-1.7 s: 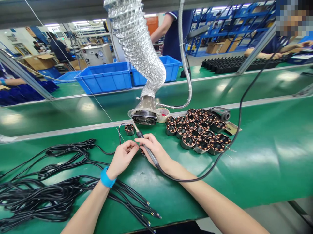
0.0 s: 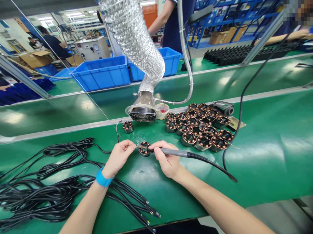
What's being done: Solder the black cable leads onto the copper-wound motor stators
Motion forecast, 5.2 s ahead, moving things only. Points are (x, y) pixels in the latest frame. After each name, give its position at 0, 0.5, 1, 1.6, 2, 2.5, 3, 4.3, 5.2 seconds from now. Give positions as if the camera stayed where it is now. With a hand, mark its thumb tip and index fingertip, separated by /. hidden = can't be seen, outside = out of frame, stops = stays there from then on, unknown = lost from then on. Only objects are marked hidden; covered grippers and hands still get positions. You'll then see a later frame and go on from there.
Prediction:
grey soldering iron: (171, 152) (174, 149) (174, 150) (151, 150) (147, 151) (147, 153) (148, 154) (153, 153) (174, 164)
right hand: (156, 147)/(149, 150) (159, 145)/(152, 146) (159, 145)/(153, 147) (145, 145)/(138, 139) (141, 147)/(132, 139) (142, 148)/(133, 141) (142, 151)/(135, 143) (144, 153)/(143, 140) (158, 153)/(151, 158)

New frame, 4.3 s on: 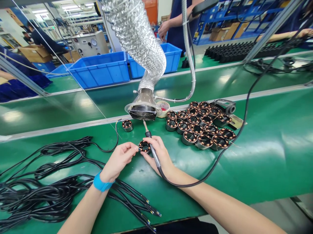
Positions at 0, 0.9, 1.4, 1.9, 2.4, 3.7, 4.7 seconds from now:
grey soldering iron: (154, 152) (175, 164) (180, 158) (179, 158) (176, 158) (163, 162) (152, 149)
right hand: (144, 152)/(144, 139) (159, 153)/(152, 157) (162, 148)/(156, 152) (162, 148)/(156, 153) (160, 148)/(153, 154) (153, 153)/(146, 148) (147, 152)/(140, 141)

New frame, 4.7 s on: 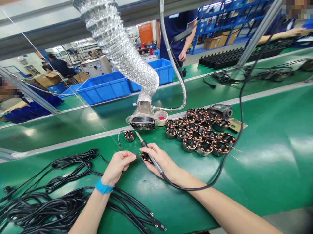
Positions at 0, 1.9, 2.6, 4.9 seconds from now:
grey soldering iron: (152, 158) (162, 165) (167, 164) (160, 170)
copper-wound stator: (147, 157) (148, 153) (132, 139) (78, 130)
copper-wound stator: (130, 136) (130, 136) (128, 133) (73, 127)
coiled black cable: (60, 182) hidden (41, 133) (41, 133)
thin solder wire: (100, 124) hidden (108, 132) (108, 132)
right hand: (148, 162)/(140, 150) (154, 160)/(149, 153) (159, 156)/(155, 150) (156, 163)/(147, 162)

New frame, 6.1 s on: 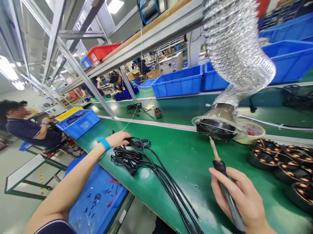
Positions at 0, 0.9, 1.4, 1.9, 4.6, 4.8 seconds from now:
grey soldering iron: (226, 192) (227, 196) (257, 198) outside hidden (236, 183)
copper-wound stator: outside outside outside outside hidden (228, 176)
coiled black cable: (138, 143) (136, 143) (145, 148) (146, 148) (134, 144) (134, 143)
left hand: (128, 143)/(129, 143) (155, 155)/(156, 154) (191, 171)/(186, 170) (204, 175)/(200, 175) (200, 189)/(196, 183) (194, 171)/(196, 174)
right hand: (214, 177)/(210, 168) (218, 184)/(208, 175) (245, 184)/(238, 174) outside unknown

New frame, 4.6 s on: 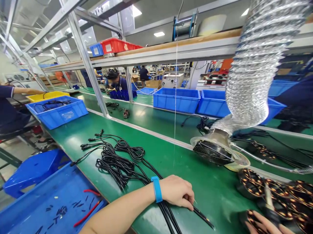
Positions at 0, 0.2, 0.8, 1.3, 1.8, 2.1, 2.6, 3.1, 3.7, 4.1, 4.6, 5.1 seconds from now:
grey soldering iron: hidden (233, 211) (217, 199) (220, 201) (222, 202) (220, 200) (218, 200) (223, 203) (228, 206) (223, 204) (226, 205) (222, 199)
copper-wound stator: hidden (219, 201) (205, 190) (207, 194) (209, 193) (207, 192) (207, 192) (210, 194) (211, 194) (208, 192) (209, 191) (208, 189)
left hand: (196, 213)/(191, 206) (192, 192)/(193, 195) (199, 176)/(200, 178) (203, 181)/(196, 186) (200, 181)/(192, 183) (209, 183)/(202, 186) (203, 176)/(197, 180) (211, 183)/(205, 188) (208, 183)/(203, 182) (212, 180)/(205, 184) (212, 195)/(202, 190) (211, 184)/(204, 186)

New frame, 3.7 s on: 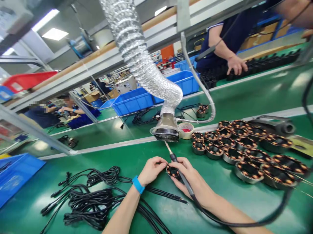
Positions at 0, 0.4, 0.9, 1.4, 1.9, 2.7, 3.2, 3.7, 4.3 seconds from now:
grey soldering iron: (182, 174) (179, 175) (180, 174) (178, 171) (180, 175) (182, 171) (179, 168) (177, 170) (173, 167)
copper-wound stator: (173, 171) (171, 171) (170, 169) (169, 168) (170, 170) (173, 168) (170, 166) (167, 169) (161, 170)
left hand: (167, 163)/(168, 164) (166, 161)/(166, 166) (168, 173)/(165, 173) (165, 165)/(165, 169) (162, 163)/(163, 171) (169, 198)/(166, 191) (163, 190)/(159, 186) (160, 169)/(160, 167) (160, 168)/(162, 173)
right hand: (176, 177)/(169, 166) (174, 179)/(167, 166) (173, 175)/(168, 164) (171, 173)/(167, 163) (172, 177)/(167, 165) (175, 172)/(170, 161) (172, 171)/(168, 161) (169, 177)/(166, 163) (164, 166)/(163, 159)

